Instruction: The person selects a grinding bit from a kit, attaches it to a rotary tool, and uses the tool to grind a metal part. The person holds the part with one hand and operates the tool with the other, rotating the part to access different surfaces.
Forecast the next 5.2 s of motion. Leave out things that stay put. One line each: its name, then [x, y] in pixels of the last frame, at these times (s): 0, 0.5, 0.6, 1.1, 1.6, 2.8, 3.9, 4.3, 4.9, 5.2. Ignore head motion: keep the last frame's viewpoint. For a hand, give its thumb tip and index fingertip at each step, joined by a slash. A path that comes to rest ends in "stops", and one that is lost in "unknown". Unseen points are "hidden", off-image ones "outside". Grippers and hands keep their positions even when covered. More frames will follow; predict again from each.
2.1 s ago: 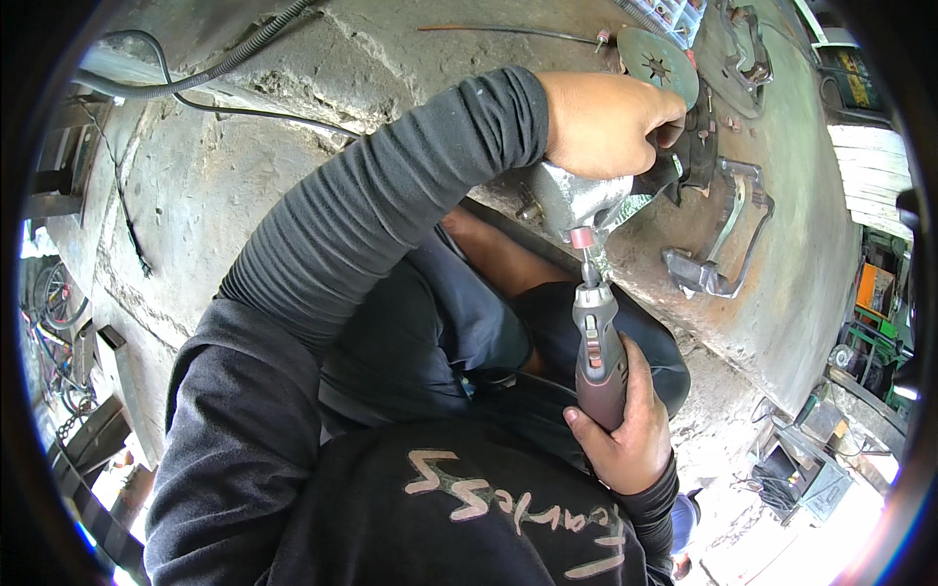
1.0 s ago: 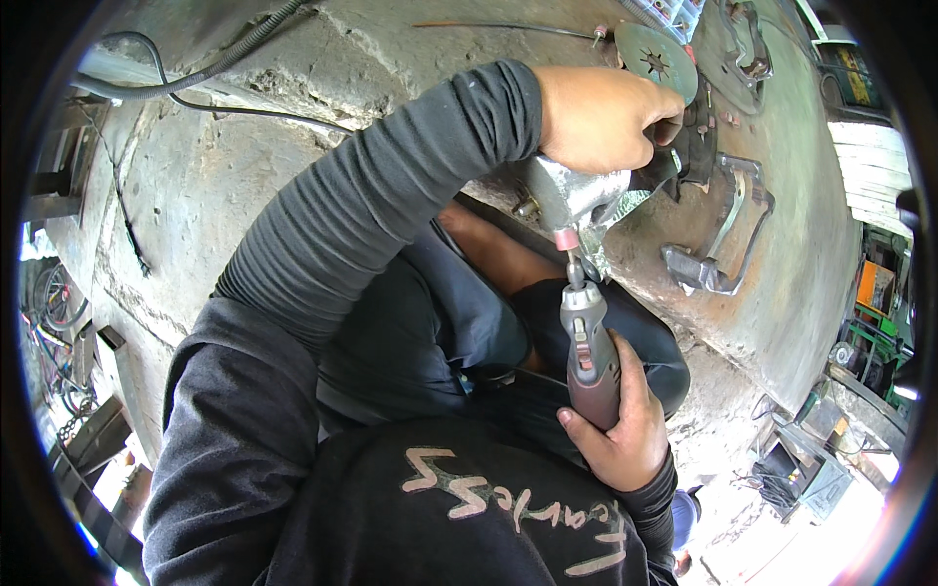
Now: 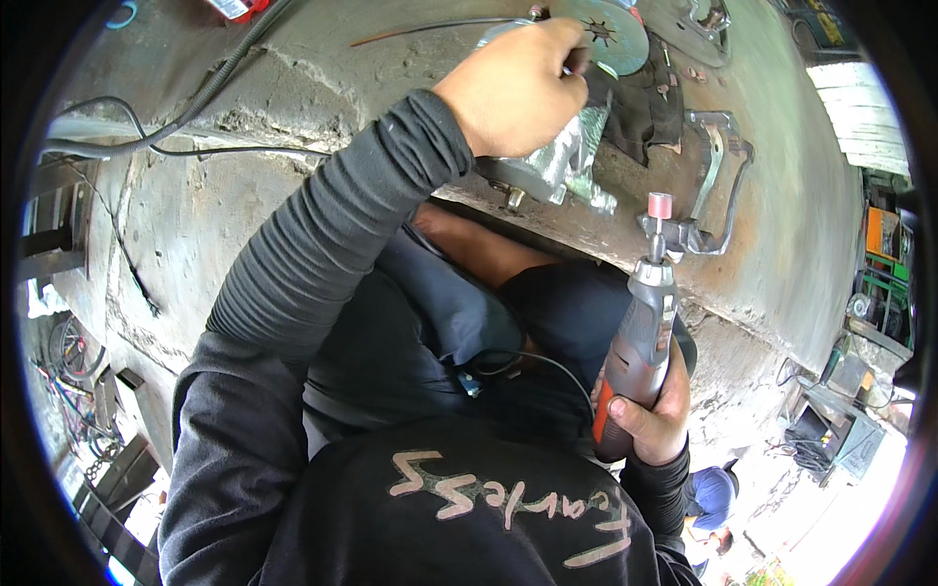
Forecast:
gray rotary tool with pink grinding bit: [639, 349] [598, 329] [591, 327] [596, 328] [600, 310] [612, 292] [561, 306] [553, 304] [552, 318] [548, 322]
silver metal brake caliper: [550, 146] [530, 119] [526, 116] [544, 117] [556, 119] [563, 116] [515, 85] [510, 94] [494, 105] [491, 106]
left hand: [572, 81]/[564, 69] [574, 91]/[558, 76] [559, 96]/[565, 77] [566, 88]/[546, 71] [526, 65]/[545, 80] [555, 85]/[558, 76] [421, 68]/[468, 57] [411, 73]/[463, 62] [409, 74]/[452, 56] [403, 84]/[452, 58]
right hand: [606, 405]/[626, 333] [567, 377]/[593, 308] [563, 377]/[587, 305] [571, 378]/[589, 306] [582, 381]/[618, 295] [618, 359]/[650, 269] [532, 375]/[597, 292] [519, 375]/[589, 293] [520, 389]/[593, 304] [516, 394]/[590, 308]

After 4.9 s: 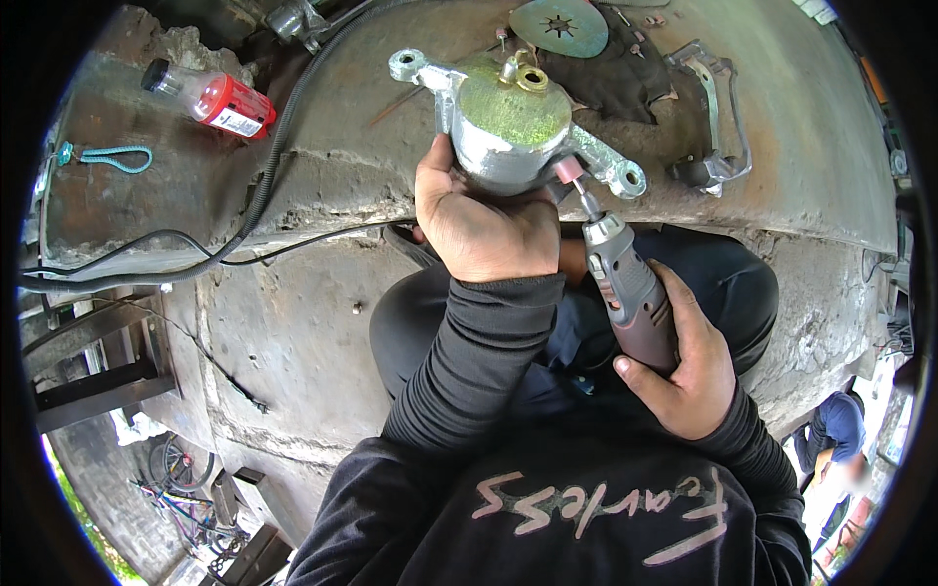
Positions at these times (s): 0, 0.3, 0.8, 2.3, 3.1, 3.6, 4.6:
gray rotary tool with pink grinding bit: [629, 287] [627, 291] [631, 289] [685, 301] [667, 278] [664, 279] [657, 283]
silver metal brake caliper: [507, 129] [506, 131] [508, 130] [472, 172] [536, 133] [543, 134] [543, 132]
left hand: [430, 132]/[456, 103] [429, 141]/[456, 105] [431, 136]/[457, 106] [431, 87]/[467, 120] [461, 57]/[489, 50] [476, 63]/[521, 62] [479, 55]/[526, 63]
right hand: [623, 360]/[658, 261] [621, 366]/[657, 265] [635, 358]/[667, 256] [670, 378]/[682, 272] [675, 330]/[689, 246] [667, 346]/[681, 257] [662, 348]/[676, 256]

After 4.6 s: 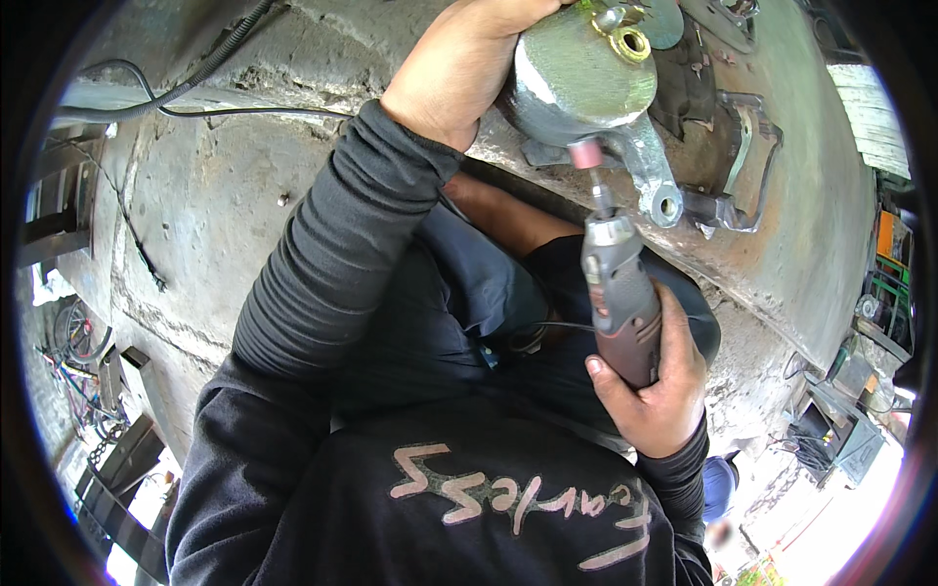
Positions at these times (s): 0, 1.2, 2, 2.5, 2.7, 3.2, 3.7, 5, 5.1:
gray rotary tool with pink grinding bit: [620, 293] [604, 288] [571, 266] [558, 263] [572, 266] [663, 326] [641, 279] [662, 300] [673, 294]
silver metal brake caliper: [583, 82] [579, 85] [583, 85] [580, 82] [587, 84] [593, 68] [579, 114] [597, 128] [596, 129]
left hand: outside/[603, 9] outside/[590, 1] outside outside outside outside [692, 5]/[628, 60] [594, 49]/[564, 48] [597, 49]/[570, 51]
right hand: [598, 361]/[651, 275] [572, 348]/[628, 272] [529, 316]/[595, 260] [521, 310]/[587, 253] [525, 315]/[590, 258] [600, 379]/[654, 301] [601, 349]/[650, 271] [638, 366]/[686, 282] [644, 361]/[696, 279]

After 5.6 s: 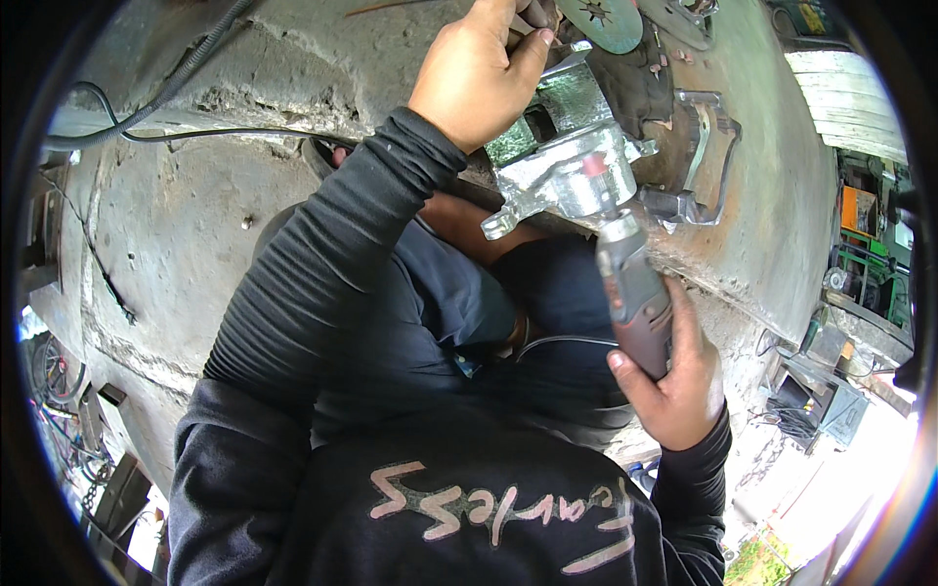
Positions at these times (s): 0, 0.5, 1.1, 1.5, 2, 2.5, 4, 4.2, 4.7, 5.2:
gray rotary tool with pink grinding bit: [635, 290] [606, 294] [588, 295] [603, 288] [575, 298] [582, 294] [606, 275] [635, 278] [654, 307] [656, 311]
silver metal brake caliper: [561, 144] [562, 143] [563, 143] [563, 142] [563, 143] [562, 140] [565, 149] [565, 142] [547, 117] [544, 122]
left hand: [539, 37]/[527, 23] [527, 33]/[511, 20] [528, 38]/[511, 24] [528, 39]/[511, 24] [523, 41]/[511, 25] [538, 45]/[527, 27] [536, 58]/[542, 39] [534, 46]/[536, 28] [473, 62]/[449, 75] outside
right hand: [615, 356]/[662, 274] [596, 355]/[647, 269] [588, 359]/[634, 269] [589, 355]/[638, 267] [570, 363]/[615, 277] [576, 361]/[620, 271] [640, 339]/[643, 240] [635, 346]/[667, 245] [633, 375]/[668, 283] [672, 375]/[699, 283]

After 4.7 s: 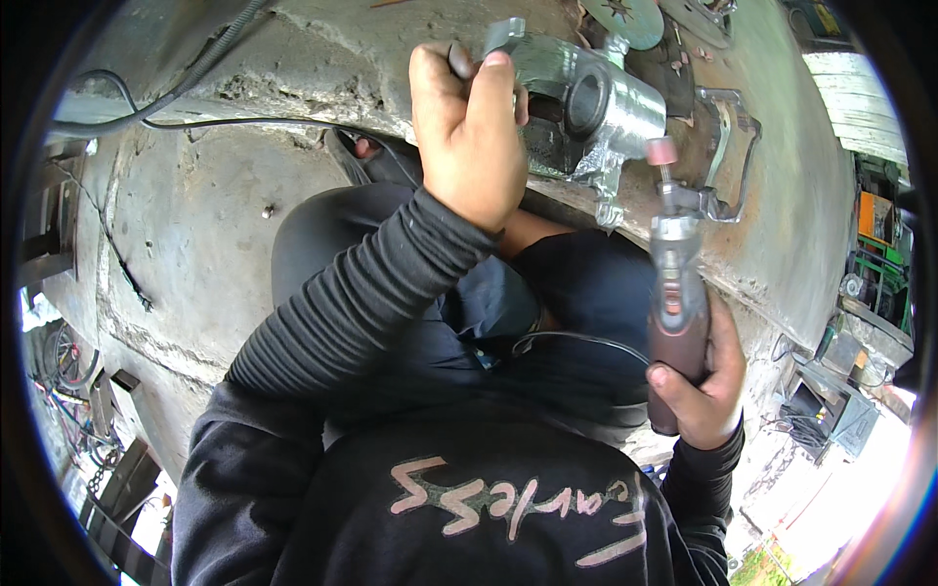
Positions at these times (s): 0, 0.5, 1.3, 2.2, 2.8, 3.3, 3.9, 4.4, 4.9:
left hand: [498, 53]/[475, 66] outside outside outside unknown
right hand: [653, 371]/[689, 280] [691, 373]/[720, 280] [683, 360]/[715, 261] [675, 364]/[709, 266] [676, 364]/[711, 267] [690, 361]/[727, 263] [690, 361]/[721, 263] [685, 368]/[719, 271] [692, 359]/[724, 263]

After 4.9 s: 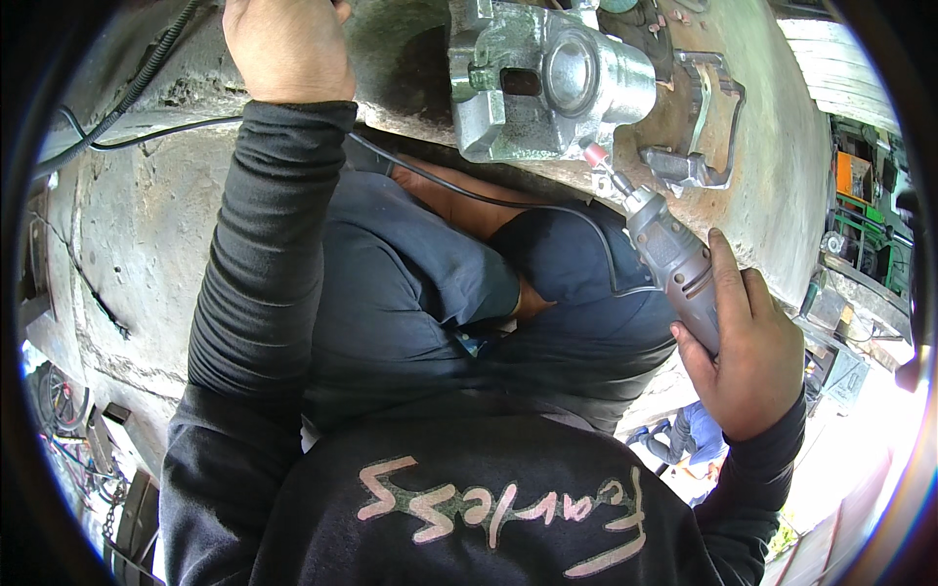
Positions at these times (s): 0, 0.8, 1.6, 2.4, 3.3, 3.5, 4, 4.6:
gray rotary tool with pink grinding bit: [677, 264] [705, 267] [630, 294] [616, 298] [616, 298] [623, 294] [622, 289] [660, 271]
right hand: [689, 332]/[719, 233] [690, 336]/[739, 245] [613, 351]/[666, 276] [605, 352]/[656, 278] [604, 348]/[655, 278] [606, 346]/[658, 276] [614, 345]/[664, 270] [659, 325]/[699, 246]

